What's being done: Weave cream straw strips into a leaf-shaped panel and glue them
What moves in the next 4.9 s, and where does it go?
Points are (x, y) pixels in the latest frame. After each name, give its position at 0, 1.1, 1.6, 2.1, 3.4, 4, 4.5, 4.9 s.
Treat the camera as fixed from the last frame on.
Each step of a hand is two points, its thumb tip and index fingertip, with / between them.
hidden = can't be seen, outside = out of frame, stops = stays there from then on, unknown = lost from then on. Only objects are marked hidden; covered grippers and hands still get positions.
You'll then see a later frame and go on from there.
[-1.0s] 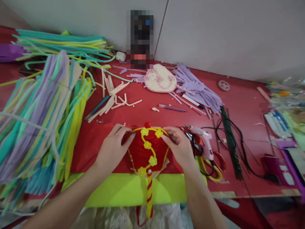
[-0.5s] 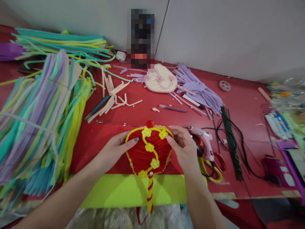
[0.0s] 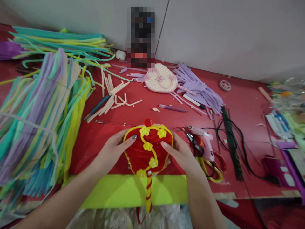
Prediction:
cream woven leaf-shaped panel: (164, 167) (150, 169) (158, 168) (137, 127) (129, 167) (130, 166) (152, 168) (152, 169)
left hand: (136, 136)/(138, 130) (134, 133)/(141, 133) (129, 131)/(139, 132) (128, 131)/(135, 137) (132, 137)/(134, 132) (141, 141)/(142, 132) (138, 140)/(133, 125) (136, 142)/(135, 127)
right hand: (161, 142)/(159, 132) (167, 134)/(165, 126) (168, 137)/(167, 127) (167, 138)/(166, 128) (169, 134)/(170, 137) (166, 134)/(165, 128) (162, 133)/(161, 128) (162, 134)/(161, 130)

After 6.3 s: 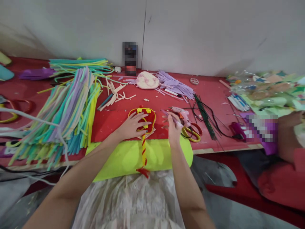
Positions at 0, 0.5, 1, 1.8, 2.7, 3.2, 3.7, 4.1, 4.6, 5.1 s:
purple pen: (170, 114) (167, 130) (167, 130) (167, 131) (167, 133) (169, 128) (169, 128) (169, 128) (168, 130) (163, 134)
right hand: (171, 116)/(169, 115) (160, 127)/(159, 130) (159, 127)/(159, 131) (160, 128)/(160, 132) (160, 129)/(161, 136) (163, 125)/(164, 131) (164, 125)/(164, 130) (164, 125)/(164, 130) (162, 127)/(163, 133) (157, 131)/(158, 137)

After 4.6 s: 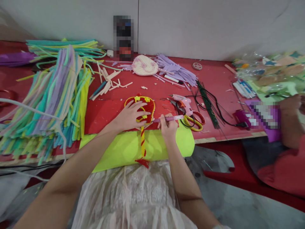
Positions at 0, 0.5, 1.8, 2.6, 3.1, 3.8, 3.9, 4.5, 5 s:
purple pen: (168, 119) (163, 123) (167, 123) (169, 124) (169, 123) (168, 124) (168, 125) (161, 126) (171, 125)
right hand: (161, 115)/(163, 122) (156, 120)/(157, 126) (159, 119)/(160, 126) (164, 119)/(164, 125) (161, 119)/(162, 125) (161, 119)/(161, 126) (160, 120)/(161, 126) (153, 122)/(155, 127) (163, 119)/(164, 126)

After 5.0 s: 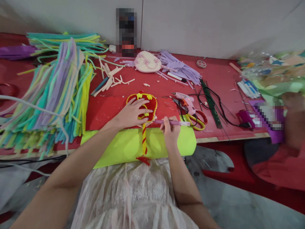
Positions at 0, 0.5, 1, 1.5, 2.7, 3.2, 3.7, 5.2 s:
purple pen: (173, 123) (177, 120) (178, 121) (171, 123) (178, 125) (176, 120) (178, 109) (162, 123)
left hand: (147, 118)/(151, 112) (135, 99)/(143, 97) (130, 95)/(135, 95) (130, 98)/(133, 99) (122, 93)/(120, 101) (123, 99)/(123, 103) (123, 100)/(123, 103) (144, 118)/(148, 115)
right hand: (165, 117)/(166, 124) (178, 115)/(174, 118) (174, 116)/(173, 116) (167, 117)/(167, 114) (175, 118)/(169, 121) (167, 113)/(169, 122) (170, 110)/(172, 115) (155, 118)/(158, 124)

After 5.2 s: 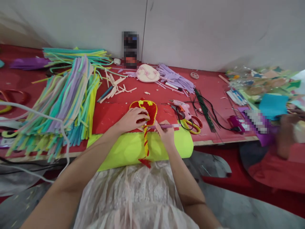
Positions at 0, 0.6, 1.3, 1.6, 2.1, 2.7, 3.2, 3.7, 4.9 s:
purple pen: (163, 127) (163, 126) (166, 118) (168, 114) (168, 113) (169, 111) (169, 111) (169, 116) (167, 124)

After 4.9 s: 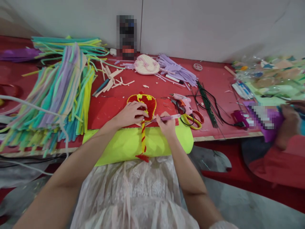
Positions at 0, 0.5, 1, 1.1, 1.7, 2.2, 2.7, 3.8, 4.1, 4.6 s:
red and yellow pipe-cleaner fan: (143, 108) (142, 108) (140, 107) (140, 108) (140, 108) (140, 108) (140, 108) (141, 109) (141, 109) (132, 109)
purple pen: (165, 118) (167, 121) (149, 127) (149, 126) (152, 126) (151, 131) (151, 137) (152, 137) (152, 137) (161, 127)
cream woven leaf-shaped panel: (148, 123) (148, 123) (148, 123) (148, 123) (148, 123) (148, 123) (139, 124) (137, 124) (137, 124) (140, 125)
left hand: (144, 117)/(147, 117) (142, 117)/(147, 117) (137, 119)/(143, 118) (137, 118)/(143, 117) (137, 119)/(143, 118) (137, 119)/(143, 117) (141, 119)/(146, 118) (139, 100)/(139, 95) (139, 100)/(138, 95) (125, 104)/(119, 101)
right hand: (156, 116)/(159, 123) (159, 117)/(162, 122) (138, 122)/(140, 128) (137, 121)/(139, 127) (142, 120)/(144, 127) (145, 128)/(145, 126) (150, 135)/(147, 130) (147, 134)/(149, 129) (149, 135)/(149, 129) (159, 127)/(156, 124)

